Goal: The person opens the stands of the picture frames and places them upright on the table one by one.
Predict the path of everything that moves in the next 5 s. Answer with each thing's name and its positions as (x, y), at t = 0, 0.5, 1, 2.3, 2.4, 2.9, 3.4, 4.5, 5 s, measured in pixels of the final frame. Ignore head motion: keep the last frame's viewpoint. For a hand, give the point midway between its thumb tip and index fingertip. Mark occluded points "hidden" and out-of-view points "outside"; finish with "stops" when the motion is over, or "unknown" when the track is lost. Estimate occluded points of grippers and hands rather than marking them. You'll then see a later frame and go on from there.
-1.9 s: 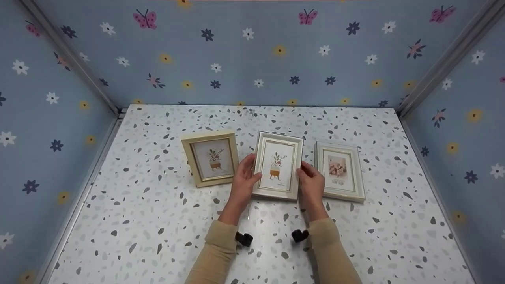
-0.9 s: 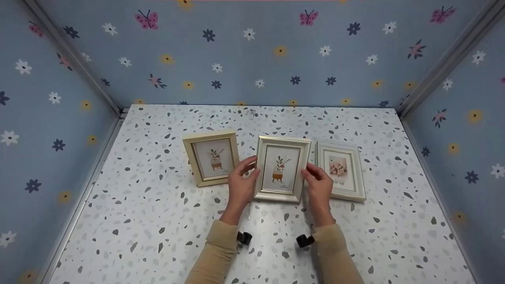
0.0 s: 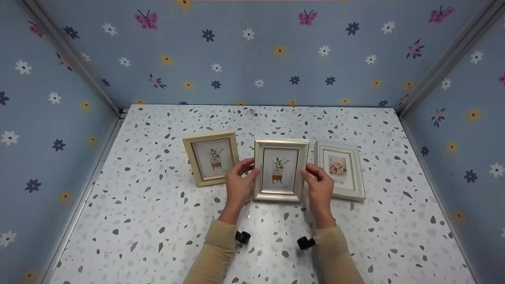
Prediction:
silver picture frame with potted plant print: (279, 169) (279, 169) (279, 169) (274, 170) (273, 170) (272, 172) (270, 174) (265, 183) (265, 184)
right hand: (298, 164) (298, 163) (299, 163) (300, 162) (301, 162) (301, 163) (298, 163) (281, 169) (270, 180)

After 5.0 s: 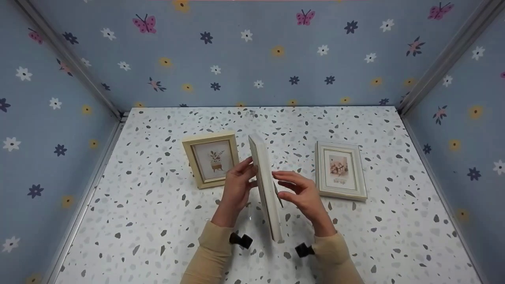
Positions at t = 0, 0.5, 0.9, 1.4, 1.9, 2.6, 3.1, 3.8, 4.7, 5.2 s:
silver picture frame with potted plant print: (265, 185) (266, 185) (265, 186) (265, 186) (266, 187) (268, 187) (274, 186) (278, 181) stops
right hand: (271, 181) (269, 184) (270, 184) (273, 183) (279, 182) (282, 181) (283, 179) (294, 174) (304, 165) (300, 167)

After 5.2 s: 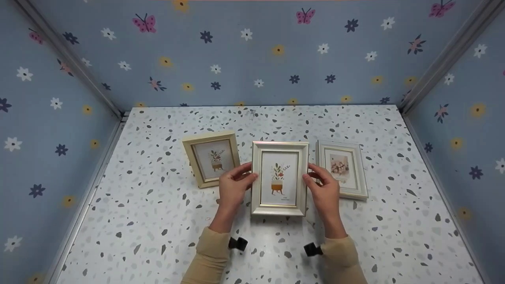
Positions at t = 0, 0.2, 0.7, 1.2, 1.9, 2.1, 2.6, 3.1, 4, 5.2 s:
silver picture frame with potted plant print: (279, 178) (280, 178) (281, 177) (283, 171) (283, 160) (284, 157) (283, 151) (283, 155) stops
left hand: (250, 165) (251, 166) (252, 166) (254, 159) (254, 151) (254, 147) (255, 142) (255, 146) (252, 151) (255, 165)
right hand: (300, 166) (300, 166) (301, 166) (303, 160) (303, 151) (304, 149) (303, 144) (302, 148) (300, 153) (315, 159)

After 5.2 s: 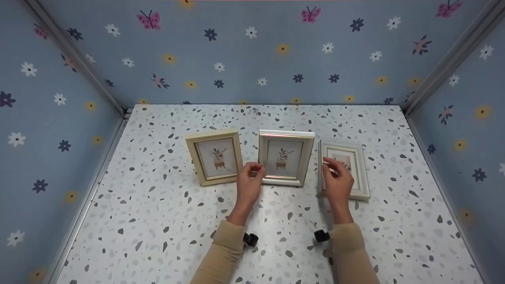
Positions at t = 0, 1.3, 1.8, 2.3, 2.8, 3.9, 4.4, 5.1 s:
left hand: (258, 164) (313, 177) (319, 175) (320, 172) (322, 170) (320, 170) stops
right hand: (318, 158) (352, 164) (360, 166) (365, 164) (372, 162) (374, 163) (376, 166) (377, 168)

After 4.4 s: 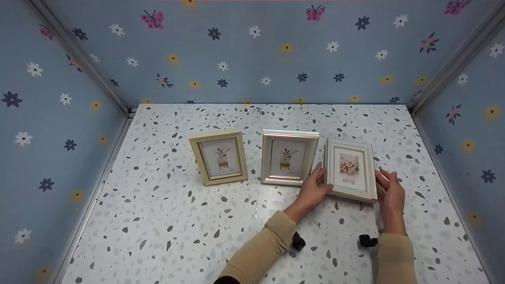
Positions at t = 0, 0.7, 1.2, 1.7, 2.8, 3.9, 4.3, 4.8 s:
white picture frame with pink flower photo: (350, 169) (354, 168) (360, 169) (363, 170) (366, 171) (373, 179) (374, 181) (375, 184)
left hand: (320, 169) (322, 173) (324, 174) (326, 176) (325, 172) (330, 176) (331, 180) (331, 181)
right hand: (381, 166) (382, 169) (385, 169) (380, 171) (379, 173) (390, 178) (391, 182) (392, 184)

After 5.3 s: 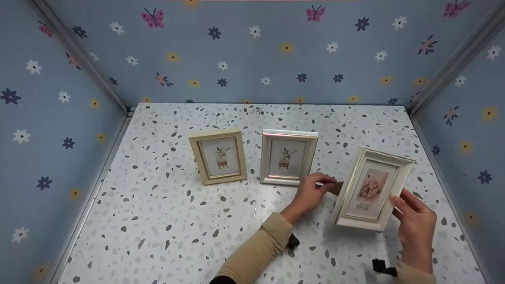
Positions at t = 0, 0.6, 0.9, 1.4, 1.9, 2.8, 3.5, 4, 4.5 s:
white picture frame with pink flower photo: (372, 189) (369, 199) (367, 199) (369, 192) (368, 186) (365, 176) (365, 169) stops
left hand: (329, 179) (328, 178) (329, 177) (327, 175) (332, 176) (331, 173) (332, 168) stops
right hand: (389, 188) (385, 193) (383, 193) (387, 191) (389, 186) (383, 179) (382, 173) stops

